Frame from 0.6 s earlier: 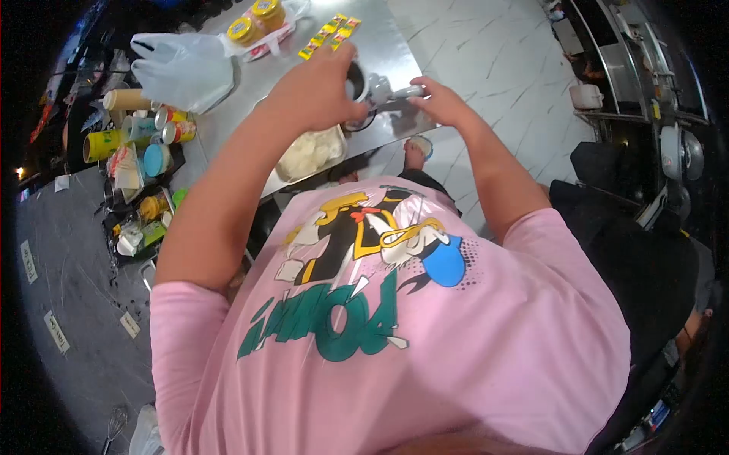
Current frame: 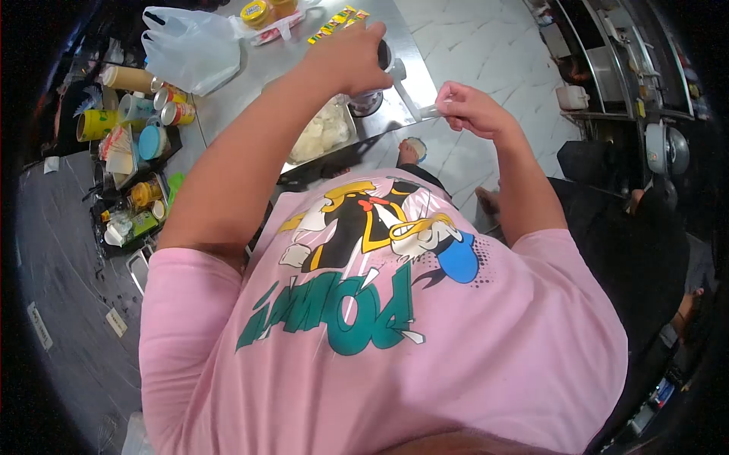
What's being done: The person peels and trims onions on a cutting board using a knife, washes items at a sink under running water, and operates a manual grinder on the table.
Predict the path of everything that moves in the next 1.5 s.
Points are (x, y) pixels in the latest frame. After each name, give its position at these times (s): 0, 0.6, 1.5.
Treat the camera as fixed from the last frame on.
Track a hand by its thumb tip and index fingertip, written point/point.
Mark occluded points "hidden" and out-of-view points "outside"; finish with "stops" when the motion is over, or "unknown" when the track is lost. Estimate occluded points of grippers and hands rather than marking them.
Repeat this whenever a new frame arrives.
metal grinder crank handle: (419, 113) (403, 42) (403, 52)
right hand: (438, 101)/(440, 102) (403, 44)/(409, 37) (404, 54)/(408, 44)

